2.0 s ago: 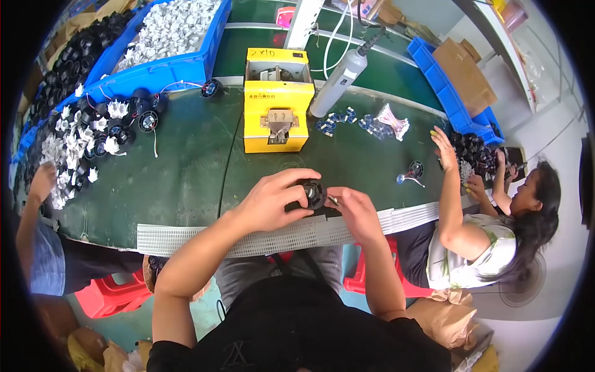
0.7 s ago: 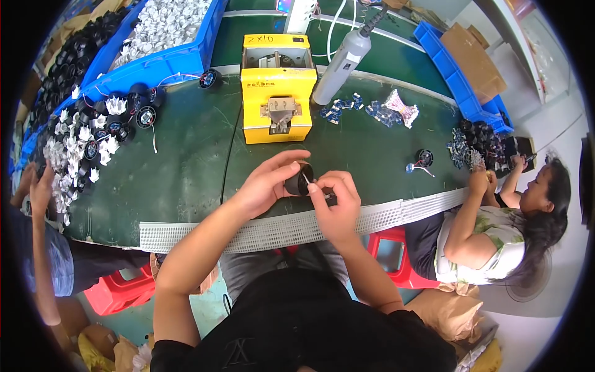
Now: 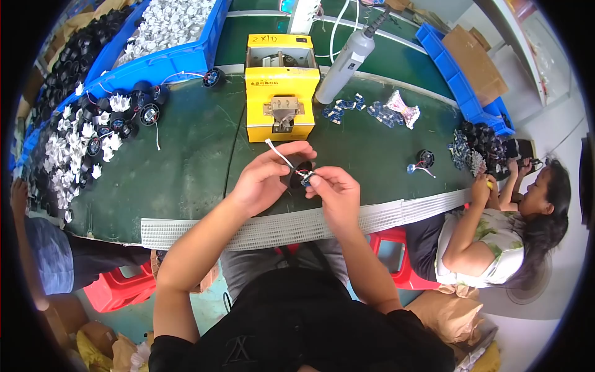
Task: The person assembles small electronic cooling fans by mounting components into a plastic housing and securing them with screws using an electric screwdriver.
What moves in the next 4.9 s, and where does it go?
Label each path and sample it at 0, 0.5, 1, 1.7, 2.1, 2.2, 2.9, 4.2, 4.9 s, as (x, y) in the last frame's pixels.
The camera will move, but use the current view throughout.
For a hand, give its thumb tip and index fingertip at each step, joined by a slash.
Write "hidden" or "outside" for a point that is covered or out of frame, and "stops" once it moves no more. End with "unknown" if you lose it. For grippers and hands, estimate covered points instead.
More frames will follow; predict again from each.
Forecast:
black round fan housing with wired circuit board: (301, 176) (295, 174) (276, 164) (275, 158) (274, 157) (272, 158) (276, 159) (196, 123) (195, 122)
grey electric screwdriver: (345, 65) (345, 65) (348, 65) (323, 68) (325, 94) (321, 98) (319, 115) (343, 66) (343, 66)
bundle of red and white connector wires: (403, 109) (403, 109) (403, 109) (403, 109) (403, 109) (403, 109) (403, 109) (330, 110) (425, 113)
bunch of small blue circuit boards: (364, 111) (364, 111) (364, 111) (364, 111) (364, 111) (364, 111) (364, 111) (364, 111) (414, 138)
left hand: (284, 169)/(306, 147) (289, 170)/(311, 141) (279, 162)/(283, 152) (276, 155)/(283, 148) (276, 152)/(284, 148) (276, 152)/(284, 147) (276, 150)/(283, 146) (196, 127)/(182, 115) (193, 129)/(183, 118)
right hand: (313, 179)/(314, 170) (300, 176)/(307, 160) (323, 90)/(340, 77) (285, 89)/(301, 66) (293, 112)/(300, 84) (290, 116)/(295, 88) (271, 139)/(282, 111) (329, 112)/(337, 107) (423, 114)/(428, 121)

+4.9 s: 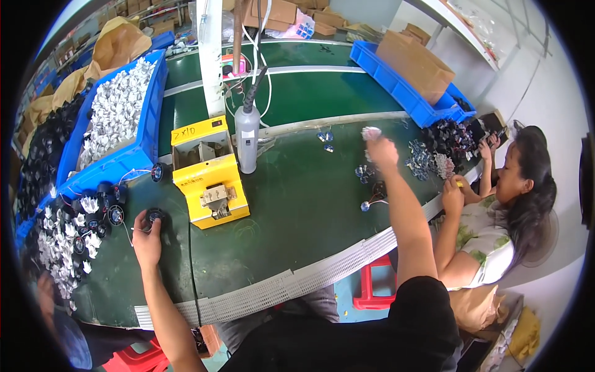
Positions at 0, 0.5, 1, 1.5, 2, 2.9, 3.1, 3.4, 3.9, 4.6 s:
black round fan housing with wired circuit board: (379, 190) (379, 190) (379, 190) (379, 190) (379, 190) (379, 190) (379, 190) (379, 190) (306, 259) (200, 231)
bundle of red and white connector wires: (372, 139) (283, 166) (277, 174) (277, 174) (277, 174) (277, 174) (288, 151) (329, 143) stops
bunch of small blue circuit boards: (364, 171) (365, 172) (366, 171) (366, 171) (389, 167) (406, 156) (406, 156) (406, 156) (406, 156) hidden
left hand: (157, 221)/(146, 212) (153, 220)/(136, 209) (156, 217)/(141, 207) (158, 215)/(145, 206) (158, 214)/(145, 205) (157, 214)/(141, 203) (146, 215)/(124, 206) (139, 212)/(116, 205) (251, 244)/(254, 229) (216, 250)/(202, 208)
right hand: (370, 141)/(379, 145) (287, 154)/(296, 153) (337, 150)/(334, 145) (360, 177)/(358, 164) (378, 176)/(375, 166) (280, 180)/(284, 150) (301, 154)/(299, 144) (342, 156)/(348, 137) (304, 250)/(288, 238) (217, 225)/(215, 216)

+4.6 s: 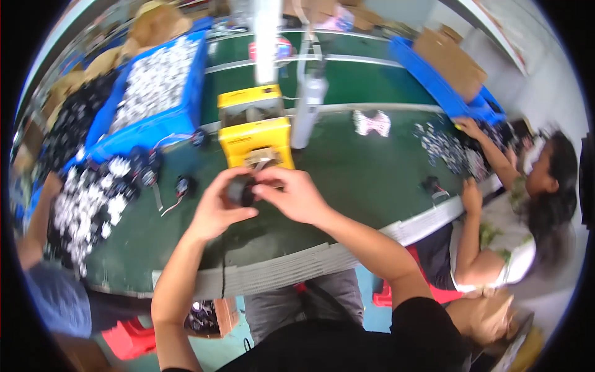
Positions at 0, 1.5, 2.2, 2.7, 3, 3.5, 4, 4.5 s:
black round fan housing with wired circuit board: (242, 190) (247, 209) (247, 210) (241, 205) (236, 200) (241, 202) (242, 208) (251, 204)
left hand: (254, 216)/(244, 170) (249, 222)/(251, 190) (249, 221)/(252, 193) (235, 210)/(240, 190) (225, 199)/(230, 174) (232, 208)/(234, 187) (231, 216)/(242, 190) (254, 220)/(250, 178)
right hand: (258, 190)/(256, 182) (263, 218)/(267, 223) (263, 212)/(264, 207) (262, 212)/(262, 188) (268, 195)/(268, 184) (272, 201)/(267, 198) (255, 212)/(254, 200) (255, 207)/(257, 189)

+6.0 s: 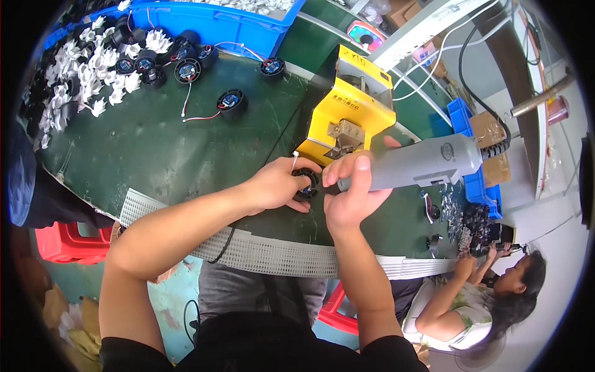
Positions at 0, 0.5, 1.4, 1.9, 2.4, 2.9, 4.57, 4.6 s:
black round fan housing with wired circuit board: (305, 183) (306, 184) (228, 59) stops
black round fan housing with wired circuit board: (432, 212) (432, 212) (409, 206) (329, 197) (318, 173) stops
grey electric screwdriver: (414, 165) (403, 158) (432, 124) stops
left hand: (309, 180)/(318, 174) (313, 180)/(320, 176) (298, 160)/(314, 137) (327, 219)/(342, 175) (317, 197)/(330, 151) (306, 165)/(330, 149) (309, 177)/(334, 148) (310, 176)/(335, 148)
right hand: (362, 156)/(387, 132) (346, 157)/(367, 133) (400, 204)/(408, 191) (386, 171)/(360, 144) (342, 182)/(344, 174) (326, 187)/(328, 193) (319, 186)/(329, 170) (318, 186)/(330, 170)

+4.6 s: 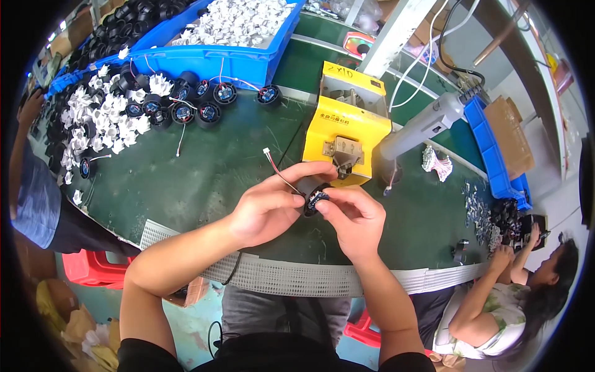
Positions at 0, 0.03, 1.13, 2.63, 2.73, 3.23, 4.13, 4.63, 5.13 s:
black round fan housing with wired circuit board: (313, 194) (314, 195) (306, 205) (295, 199) (255, 160) hidden hidden hidden hidden
black round fan housing with wired circuit board: (390, 171) (390, 171) (390, 171) (390, 171) (390, 171) (390, 171) (333, 208) (311, 192) (310, 204)
black round fan housing: hidden hidden hidden (395, 229) (372, 223) (225, 179) (158, 148) stops
grey electric screwdriver: (421, 126) (421, 126) (435, 117) (373, 167) (421, 133) stops
left hand: (301, 199)/(328, 167) (301, 199)/(329, 167) (310, 203)/(314, 195) (293, 194)/(301, 190) (255, 164)/(263, 152) (198, 102)/(183, 78) (324, 234)/(339, 189) (314, 204)/(326, 175) (307, 179)/(330, 180)
right hand: (319, 207)/(326, 190) (318, 206)/(327, 189) (386, 114)/(405, 100) (314, 200)/(336, 163) (354, 220)/(374, 188) (274, 202)/(299, 159) (325, 227)/(335, 186) (344, 193)/(342, 196) (322, 201)/(329, 201)

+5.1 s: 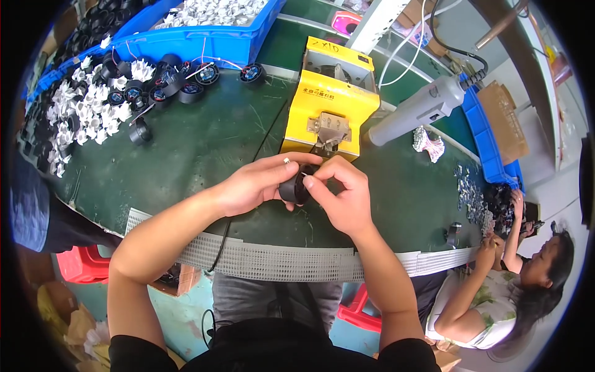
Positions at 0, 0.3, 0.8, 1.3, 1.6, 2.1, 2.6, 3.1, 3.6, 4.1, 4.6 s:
black round fan housing with wired circuit board: (297, 185) (292, 164) (306, 174) (306, 177) (301, 191) (290, 190) (290, 185) (283, 187) (285, 193) (241, 153) (193, 105)
black round fan housing with wired circuit board: (453, 232) (453, 232) (453, 232) (453, 232) (453, 232) (453, 232) (453, 232) (453, 232) (453, 232) (437, 225) (308, 194)
grey electric screwdriver: (416, 110) (416, 110) (416, 110) (416, 110) (416, 110) (414, 83) (385, 141) (351, 148) (401, 176) (449, 139) (449, 139)
left hand: (292, 158)/(317, 159) (285, 146)/(311, 142) (292, 167)/(318, 136) (308, 185)/(319, 140) (306, 188)/(316, 173) (298, 187)/(305, 178) (300, 180)/(307, 173) (297, 181)/(305, 177) (285, 176)/(293, 167) (248, 134)/(252, 106) (309, 218)/(323, 181)
right hand: (309, 181)/(316, 181) (316, 180)/(325, 158) (318, 179)/(313, 164) (307, 178)/(320, 154) (371, 133)/(408, 119) (363, 89)/(387, 71) (335, 138)/(364, 108) (313, 150)/(339, 119) (297, 178)/(326, 139) (431, 221)/(439, 215) (306, 198)/(334, 179)

